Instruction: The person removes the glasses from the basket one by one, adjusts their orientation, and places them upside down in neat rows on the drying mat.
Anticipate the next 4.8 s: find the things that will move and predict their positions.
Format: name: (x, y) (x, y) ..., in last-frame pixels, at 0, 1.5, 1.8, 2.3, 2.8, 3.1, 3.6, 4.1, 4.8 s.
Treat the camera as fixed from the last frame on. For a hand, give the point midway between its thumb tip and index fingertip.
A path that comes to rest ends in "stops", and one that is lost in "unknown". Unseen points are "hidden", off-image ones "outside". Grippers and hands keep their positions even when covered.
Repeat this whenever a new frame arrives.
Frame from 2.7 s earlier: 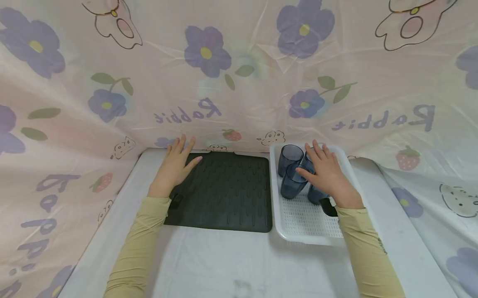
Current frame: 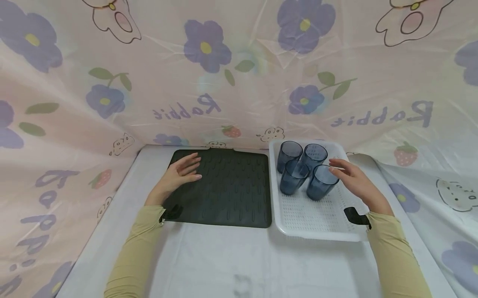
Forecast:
blue translucent glass: (322, 183) (322, 186) (319, 187) (319, 187) (321, 181) (326, 179) (321, 175) (302, 170) (277, 168)
left hand: (199, 164) (208, 166) (208, 167) (208, 167) (209, 167) (209, 167) (211, 167) (213, 168) (218, 166)
right hand: (334, 164) (324, 177) (323, 177) (324, 178) (330, 172) (335, 168) (333, 163) (316, 156) (292, 153)

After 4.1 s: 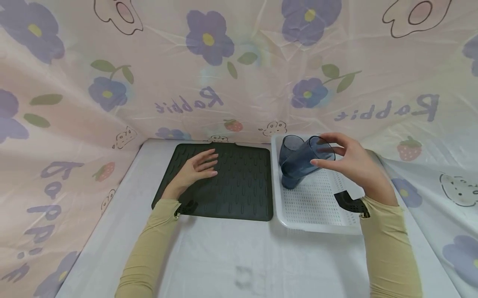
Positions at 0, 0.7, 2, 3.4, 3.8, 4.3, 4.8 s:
blue translucent glass: (306, 158) (281, 157) (254, 161) (251, 161) (250, 162) (246, 164) (235, 163)
left hand: (215, 162) (221, 160) (238, 164) (244, 168) (242, 167) (234, 162) (221, 161)
right hand: (319, 149) (294, 146) (268, 151) (266, 152) (267, 154) (266, 160) (268, 158)

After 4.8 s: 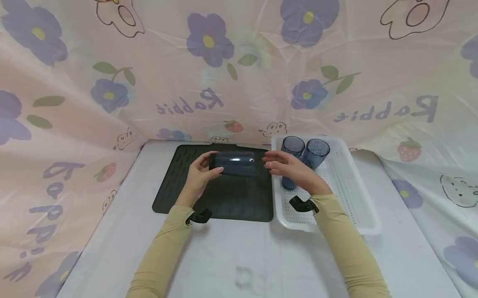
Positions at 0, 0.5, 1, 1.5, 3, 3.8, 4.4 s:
blue translucent glass: (235, 164) (217, 165) (200, 165) (187, 165) (169, 162) stops
left hand: (221, 161) (203, 164) (187, 165) (174, 167) (158, 159) (162, 157) (164, 157)
right hand: (268, 159) (277, 157) (289, 156) (302, 155) (315, 156) (321, 155) (321, 155)

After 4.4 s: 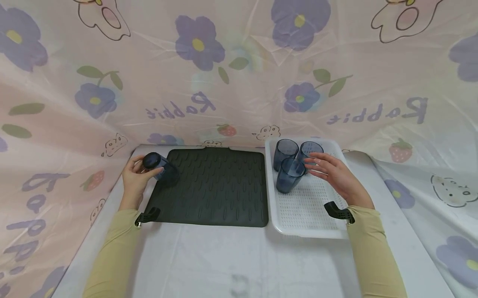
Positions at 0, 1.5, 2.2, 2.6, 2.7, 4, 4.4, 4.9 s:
left hand: (154, 163) (162, 160) (163, 159) stops
right hand: (315, 158) (307, 156) (303, 157) (300, 160) (299, 161) (297, 165) (295, 166) (294, 168)

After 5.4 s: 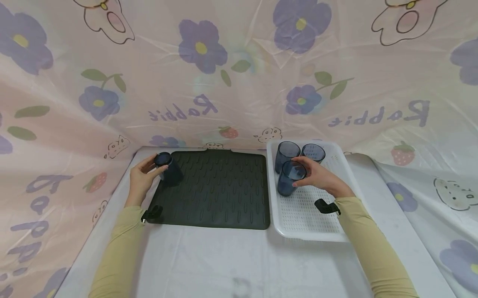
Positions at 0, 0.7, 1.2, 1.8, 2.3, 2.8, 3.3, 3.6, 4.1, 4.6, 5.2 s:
blue translucent glass: (293, 179) (295, 182) (301, 180) (306, 171) (303, 168) (291, 167) (278, 169) (271, 168) (265, 169) (258, 167) (253, 169)

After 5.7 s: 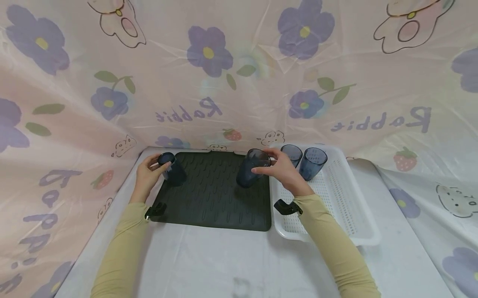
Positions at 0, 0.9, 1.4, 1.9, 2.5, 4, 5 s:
blue translucent glass: (252, 168) (249, 162) (248, 159) (247, 157) (245, 157) (239, 157) (234, 160)
left hand: (165, 158) (170, 146) (189, 146) (200, 150) (216, 155) (232, 161) (226, 161)
right hand: (260, 158) (260, 153) (262, 150) (262, 149) (259, 149) (254, 149) (254, 155)

